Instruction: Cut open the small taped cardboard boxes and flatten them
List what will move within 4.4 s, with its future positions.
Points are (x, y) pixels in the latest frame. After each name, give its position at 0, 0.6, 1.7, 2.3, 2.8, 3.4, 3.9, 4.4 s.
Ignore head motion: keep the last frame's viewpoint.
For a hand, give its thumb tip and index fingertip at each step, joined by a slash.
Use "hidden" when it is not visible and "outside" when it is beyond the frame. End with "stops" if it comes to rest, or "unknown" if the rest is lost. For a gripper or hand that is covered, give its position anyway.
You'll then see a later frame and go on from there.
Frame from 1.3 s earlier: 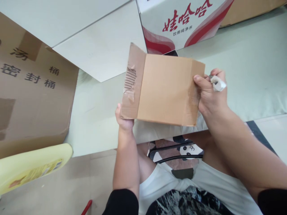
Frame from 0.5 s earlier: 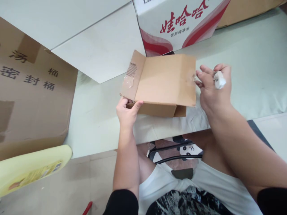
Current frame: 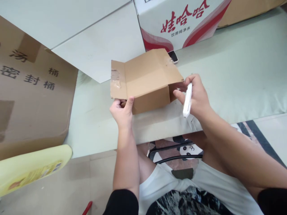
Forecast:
small brown cardboard box: (147, 81) (151, 79) (135, 68) (157, 68) (165, 82) (178, 79) (164, 83) (164, 76)
white utility knife: (188, 100) (187, 94) (222, 88) (195, 87) (212, 76) (227, 69) (209, 77) (201, 81)
left hand: (133, 95)/(126, 105) (135, 98)/(130, 102) (111, 97)/(111, 92) (143, 97)/(140, 94) (176, 117)/(181, 111) (164, 112)/(166, 109) (131, 95)/(128, 95) (125, 91)/(127, 90)
right hand: (172, 94)/(184, 86) (174, 91)/(191, 81) (214, 69)/(204, 78) (180, 80)/(186, 79) (201, 67)/(193, 75) (205, 67)/(199, 69) (187, 79)/(200, 79) (184, 81)/(196, 76)

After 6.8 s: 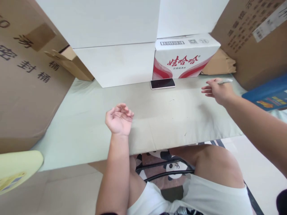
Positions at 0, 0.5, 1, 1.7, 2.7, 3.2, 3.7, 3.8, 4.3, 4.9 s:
white utility knife: (222, 82) (141, 85) (54, 78) (172, 132) (192, 147) (224, 142) (233, 160) (231, 157) (213, 163) (215, 164)
small brown cardboard box: (75, 64) (75, 64) (77, 77) (136, 118) (141, 137) (146, 134) (147, 132) (148, 132) (146, 133) (145, 135)
left hand: (113, 105)/(123, 106) (82, 121)/(89, 120) (62, 130)/(66, 132) (86, 113)/(85, 110) (141, 111)/(131, 94) (135, 108)/(128, 97) (138, 107)/(133, 97) (138, 108)/(131, 96) (127, 103)/(126, 98) (131, 110)/(126, 100)
right hand: (207, 84)/(209, 83) (123, 90)/(126, 94) (37, 85)/(56, 90) (161, 133)/(147, 139) (179, 162)/(151, 148) (214, 154)/(182, 147) (199, 170)/(177, 160) (196, 163)/(174, 149) (185, 161)/(174, 158) (184, 160)/(175, 157)

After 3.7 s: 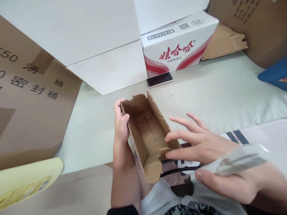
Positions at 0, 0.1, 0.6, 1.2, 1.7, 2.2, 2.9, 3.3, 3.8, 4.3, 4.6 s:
white utility knife: (229, 163) (226, 160) (209, 165) (211, 166) (212, 169) (212, 171) (213, 177) (220, 174) (195, 162) (193, 149) (194, 149)
left hand: (129, 112)/(124, 102) (129, 113)/(122, 102) (112, 112)/(116, 106) (120, 117)/(116, 107) (121, 111)/(120, 107) (118, 109)/(122, 106) (128, 112)/(124, 105) (129, 113)/(123, 105) (130, 118)/(124, 106) (132, 114)/(129, 105) (138, 115)/(140, 109)
right hand: (192, 175)/(169, 164) (188, 167)/(166, 153) (177, 164)/(169, 161) (176, 164)/(170, 160) (176, 165)/(169, 160) (173, 166)/(168, 159) (170, 172)/(167, 161) (174, 181)/(156, 152) (171, 183)/(154, 161) (166, 160)/(154, 148) (167, 160)/(155, 149)

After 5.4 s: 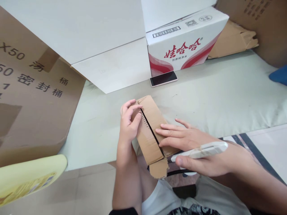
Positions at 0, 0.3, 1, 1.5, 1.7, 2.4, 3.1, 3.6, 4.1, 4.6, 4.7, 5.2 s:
white utility knife: (200, 152) (200, 152) (202, 157) (210, 147) (197, 158) (180, 148) stops
small brown cardboard box: (150, 131) (150, 131) (153, 131) (156, 133) (154, 132) (153, 121) stops
left hand: (140, 113)/(141, 108) (142, 114)/(141, 108) (141, 113)/(145, 113) (140, 123)/(145, 114) (140, 123)/(145, 114) (143, 116)/(143, 109) (147, 117)/(146, 110) (148, 117)/(147, 111) unknown
right hand: (168, 165)/(159, 151) (168, 165)/(160, 150) (183, 184)/(154, 157) (178, 136)/(179, 136) (166, 160)/(170, 155) (164, 144)/(164, 145) stops

